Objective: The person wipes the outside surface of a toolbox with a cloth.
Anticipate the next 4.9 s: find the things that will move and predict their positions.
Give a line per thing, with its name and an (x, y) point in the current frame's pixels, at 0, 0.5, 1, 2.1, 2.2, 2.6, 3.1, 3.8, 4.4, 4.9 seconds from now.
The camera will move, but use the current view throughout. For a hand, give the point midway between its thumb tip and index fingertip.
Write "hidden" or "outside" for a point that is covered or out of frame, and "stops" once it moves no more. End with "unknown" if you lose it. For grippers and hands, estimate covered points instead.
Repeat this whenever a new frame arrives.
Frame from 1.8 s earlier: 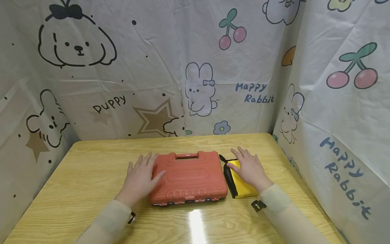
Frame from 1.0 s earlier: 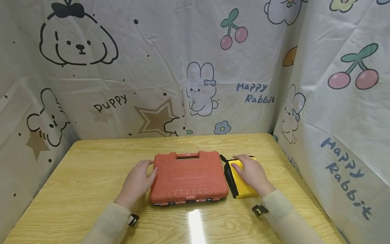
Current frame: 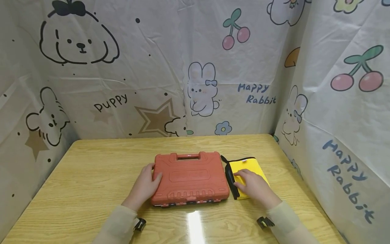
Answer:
yellow cloth with black trim: (247, 177) (247, 177) (247, 176) (247, 175) (247, 175) (247, 174) (244, 169) (242, 162) (224, 156) (212, 154)
right hand: (229, 177) (228, 183) (229, 185) (232, 182) (232, 182) (234, 180) (236, 171) (242, 152) (219, 147) (204, 147)

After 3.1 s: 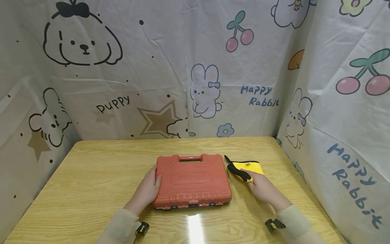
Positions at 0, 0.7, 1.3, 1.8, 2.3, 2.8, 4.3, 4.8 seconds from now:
yellow cloth with black trim: (247, 172) (246, 165) (229, 158) (218, 157) (197, 158) (182, 158) (178, 169) (179, 177)
right hand: (238, 174) (244, 154) (221, 149) (206, 149) (181, 156) (165, 160) (161, 178) (163, 189)

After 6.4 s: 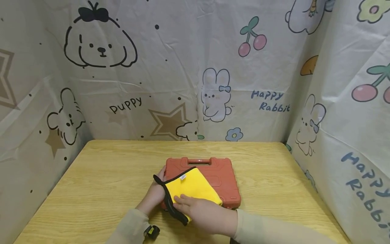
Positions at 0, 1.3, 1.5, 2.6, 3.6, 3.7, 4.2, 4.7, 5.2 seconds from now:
yellow cloth with black trim: (191, 194) (193, 168) (193, 166) (193, 161) (195, 179) (196, 181) (198, 192) (200, 197) (201, 191)
right hand: (180, 206) (181, 177) (180, 173) (178, 163) (182, 191) (183, 193) (186, 203) (187, 209) (188, 200)

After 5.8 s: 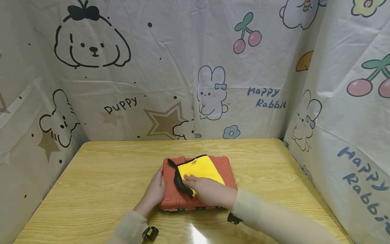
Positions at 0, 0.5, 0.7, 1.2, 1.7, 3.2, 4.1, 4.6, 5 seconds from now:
yellow cloth with black trim: (199, 175) (200, 166) (200, 165) (203, 160) (205, 160) (211, 185) (214, 193) (214, 192) (213, 185)
right hand: (187, 185) (188, 174) (189, 172) (190, 166) (191, 164) (199, 198) (202, 203) (202, 201) (200, 196)

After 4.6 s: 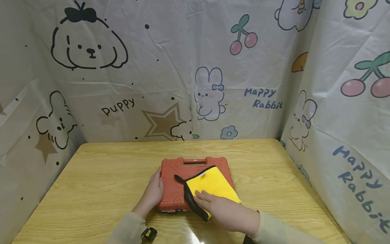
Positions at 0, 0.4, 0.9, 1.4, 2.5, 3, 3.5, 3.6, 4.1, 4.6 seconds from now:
yellow cloth with black trim: (211, 192) (211, 185) (212, 173) (214, 165) (217, 160) (218, 165) (219, 178) (220, 182) (223, 192) (226, 201)
right hand: (200, 202) (198, 196) (199, 182) (201, 170) (203, 161) (204, 170) (206, 188) (207, 192) (211, 202) (213, 213)

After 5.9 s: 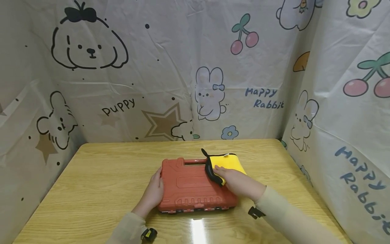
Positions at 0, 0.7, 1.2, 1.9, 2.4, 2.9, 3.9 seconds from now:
yellow cloth with black trim: (226, 169) (223, 159) (224, 161) (232, 178) (235, 189) (237, 195) (238, 197)
right hand: (215, 173) (216, 160) (216, 162) (223, 182) (227, 195) (229, 199) (228, 201)

